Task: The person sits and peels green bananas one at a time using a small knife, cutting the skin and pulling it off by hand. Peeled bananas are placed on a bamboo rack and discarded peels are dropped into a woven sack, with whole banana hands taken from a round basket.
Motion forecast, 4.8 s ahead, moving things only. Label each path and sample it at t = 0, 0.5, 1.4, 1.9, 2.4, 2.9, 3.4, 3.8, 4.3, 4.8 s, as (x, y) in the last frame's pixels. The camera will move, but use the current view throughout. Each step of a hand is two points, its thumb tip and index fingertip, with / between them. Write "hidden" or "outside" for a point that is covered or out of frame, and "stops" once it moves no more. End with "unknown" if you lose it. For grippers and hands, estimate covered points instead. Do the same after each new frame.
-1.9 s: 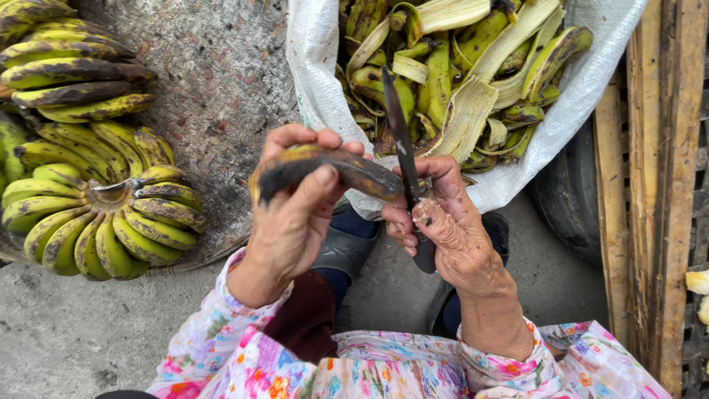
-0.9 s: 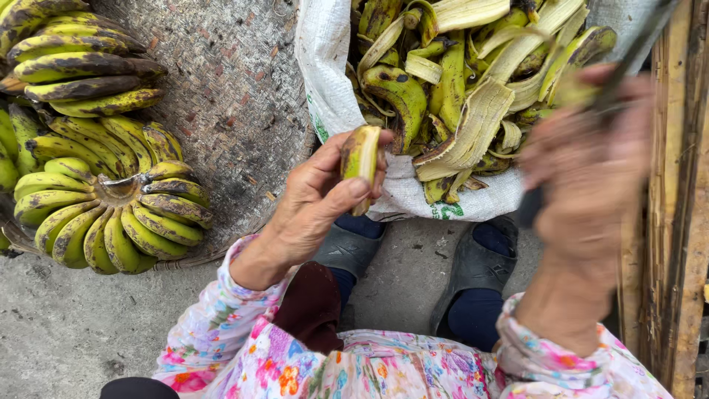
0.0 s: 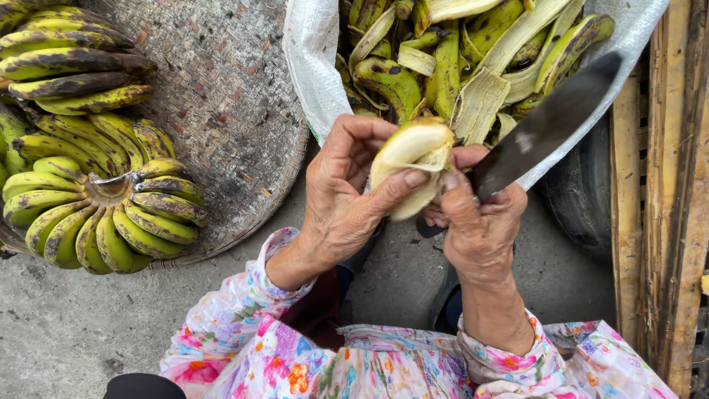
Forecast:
knife with dark handle: (515, 155) (522, 121) (634, 196) (517, 129) (531, 137) (606, 226) (409, 177) (392, 187) (384, 187) (376, 183)
dark-skinned banana: (408, 161) (405, 132) (342, 127) (414, 132) (397, 148) (348, 134) (301, 83) (305, 91) (326, 111) (366, 146)
wide blackened banana peel: hidden (427, 184) (521, 160) (513, 34) stops
thin pale banana peel strip: hidden hidden hidden hidden hidden (498, 182) (486, 93) stops
left hand: (418, 177)/(400, 131) (393, 165)/(408, 129) (330, 122)/(347, 83) (409, 178)/(390, 107) (407, 178)/(389, 122) (363, 140)/(367, 93) (254, 32)/(286, 29) (219, 50)/(271, 33) (251, 63)/(302, 64) (316, 84)/(357, 97)
right hand: (455, 183)/(452, 163) (472, 159)/(438, 145) (570, 166)/(579, 116) (423, 180)/(432, 152) (429, 163)/(436, 154) (503, 192)/(511, 161) (434, 210)/(424, 179) (415, 215)/(406, 185) (404, 211)/(401, 183) (399, 213)/(408, 185)

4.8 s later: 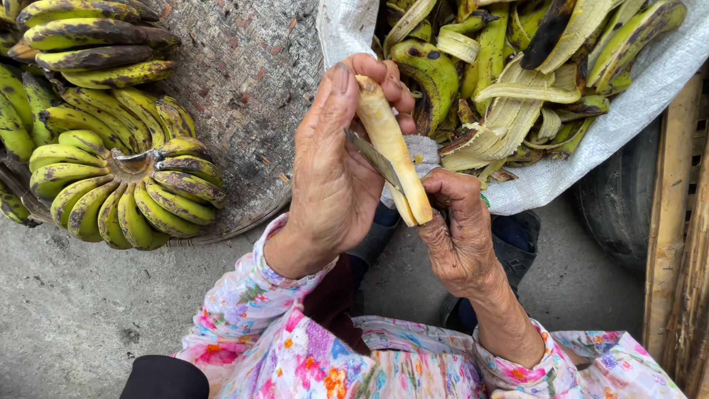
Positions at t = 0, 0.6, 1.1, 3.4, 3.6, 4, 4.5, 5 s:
knife with dark handle: (397, 183) (398, 168) (382, 123) hidden hidden (685, 139) (692, 143) (700, 156)
dark-skinned banana: (392, 150) (410, 187) (413, 190) hidden hidden hidden hidden hidden
fan-shaped bunch of green bananas: (127, 188) (127, 188) (127, 188) (122, 216) (132, 238) (151, 232) (203, 52) (217, 90)
left hand: (343, 82)/(385, 96) (357, 114)/(403, 110) (398, 135)/(417, 125) (155, 204)/(159, 162) (177, 223)/(159, 181) (181, 219)/(177, 144) (169, 23)/outside (186, 65)/(164, 24)
right hand: (420, 216)/(431, 188) (422, 196)/(432, 176) (411, 191)/(445, 152) unknown

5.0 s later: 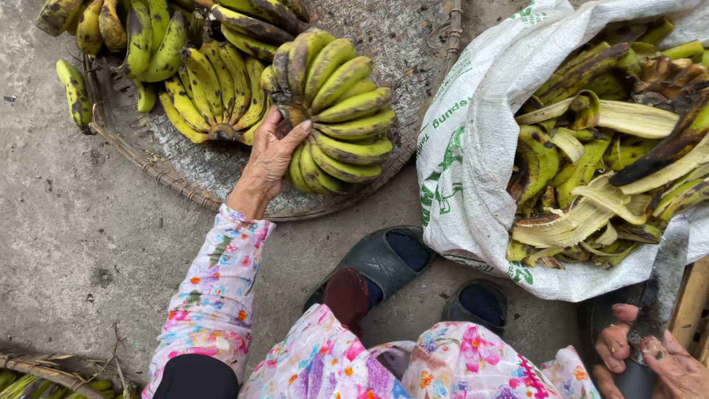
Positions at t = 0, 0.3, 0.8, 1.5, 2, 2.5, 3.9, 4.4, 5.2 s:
knife with dark handle: (656, 310) (657, 310) (655, 338) (618, 305) (564, 259) (594, 257) (547, 282) (593, 276) (705, 259)
fan-shaped bunch of green bananas: (330, 111) (344, 93) (330, 126) (335, 134) stops
green banana: hidden hidden (266, 96) (267, 186) (499, 249) (492, 300) (530, 263) (540, 276) (541, 202)
green banana: hidden hidden (314, 102) (310, 117) stops
left hand: (334, 88)/(327, 56) (333, 107)/(341, 66) (306, 150)/(328, 118) (275, 196)/(252, 189) (452, 314)/(467, 284) (480, 300)/(497, 244) (532, 275)/(531, 244) (556, 318)/(558, 253) (524, 197)/(515, 167)
right hand: (658, 335)/(616, 299) (657, 328)/(617, 293) (672, 340)/(642, 306) (607, 336)/(591, 305) (555, 287)/(517, 238) (530, 301)/(533, 269) (552, 319)/(586, 260) (603, 320)/(587, 271) (622, 275)/(654, 228)

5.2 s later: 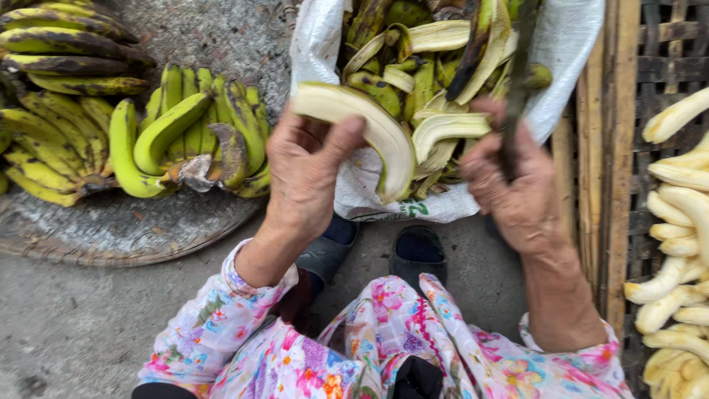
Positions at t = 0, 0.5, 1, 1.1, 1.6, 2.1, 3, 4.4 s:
knife with dark handle: (513, 122) (453, 185) (459, 152) (467, 153) (548, 145) (431, 190) (393, 214) (366, 129)
green banana: (371, 124) (410, 174) (405, 171) (405, 167) (385, 175) (338, 139) (354, 150) (398, 208)
green banana peel strip: (445, 127) (473, 138) stops
wide green banana peel: hidden hidden (419, 141) (424, 144) (441, 156) (444, 65) stops
left hand: (349, 124)/(341, 102) (392, 167)/(398, 145) (379, 151)/(398, 133) (387, 155)/(403, 131) (400, 188)/(406, 117) (276, 75)/(326, 78) (279, 92)/(335, 96) (370, 146)/(387, 166)
right hand: (463, 162)/(475, 113) (435, 174)/(431, 177) (442, 191)/(436, 173) (436, 192)/(439, 172) (473, 181)/(484, 164) (461, 218)/(444, 185) (421, 242)/(412, 215) (406, 233)/(422, 202)

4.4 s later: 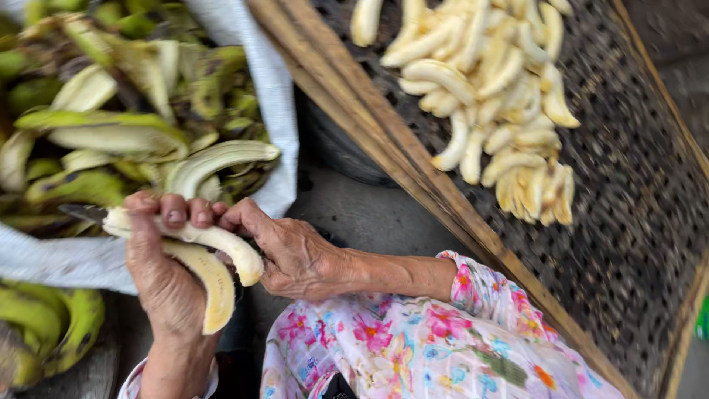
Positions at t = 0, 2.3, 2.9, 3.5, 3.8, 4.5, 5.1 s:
knife with dark handle: (94, 215) (371, 142) (169, 223) (171, 183) (220, 163) (252, 103) (175, 150)
green banana: hidden outside outside (161, 213) (163, 215) outside (138, 187)
green banana peel strip: hidden hidden hidden hidden hidden (182, 182) (130, 127)
left hand: (110, 227)/(155, 226) outside (37, 266)/outside (181, 224)/(120, 201) (187, 212)/(122, 203) outside (125, 193)/(109, 167)
right hand: (229, 260)/(222, 225) (350, 100)/(340, 94) (217, 242)/(173, 195) (213, 206)/(185, 176) (253, 178)/(229, 169) (235, 161)/(234, 150) (194, 185)/(192, 169)

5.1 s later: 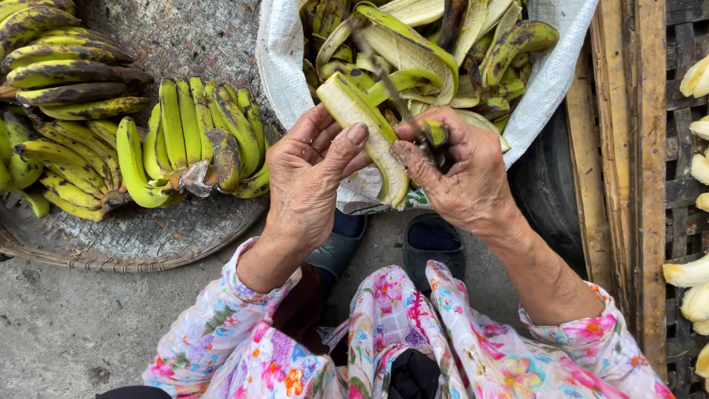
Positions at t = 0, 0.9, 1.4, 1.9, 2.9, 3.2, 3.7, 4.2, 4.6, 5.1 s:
knife with dark handle: (408, 116) (396, 128) (431, 108) (571, 96) (501, 97) (413, 201) (372, 195) (363, 201) (360, 214) (365, 221)
green banana: (368, 133) (369, 147) (363, 154) (339, 163) (324, 153) (292, 122) (284, 121) (328, 150) (348, 163) (350, 173)
wide green banana peel: hidden (399, 154) (410, 157) (491, 97) (391, 68) stops
left hand: (357, 132)/(354, 101) (380, 156)/(361, 105) (381, 167)/(373, 101) (351, 152)/(338, 71) (273, 92)/(312, 74) (223, 73)/(236, 51) (204, 74)/(226, 56) (266, 92)/(288, 78) (302, 96)/(325, 82) (309, 107)/(333, 96)
right hand: (400, 154)/(408, 139) (399, 202)/(418, 150) (399, 190)/(421, 151) (483, 136)/(506, 103) (485, 128)/(459, 96) (425, 210)/(406, 170) (408, 228)/(388, 193) (394, 227)/(393, 193) (396, 237)/(396, 208) (397, 237)/(398, 209)

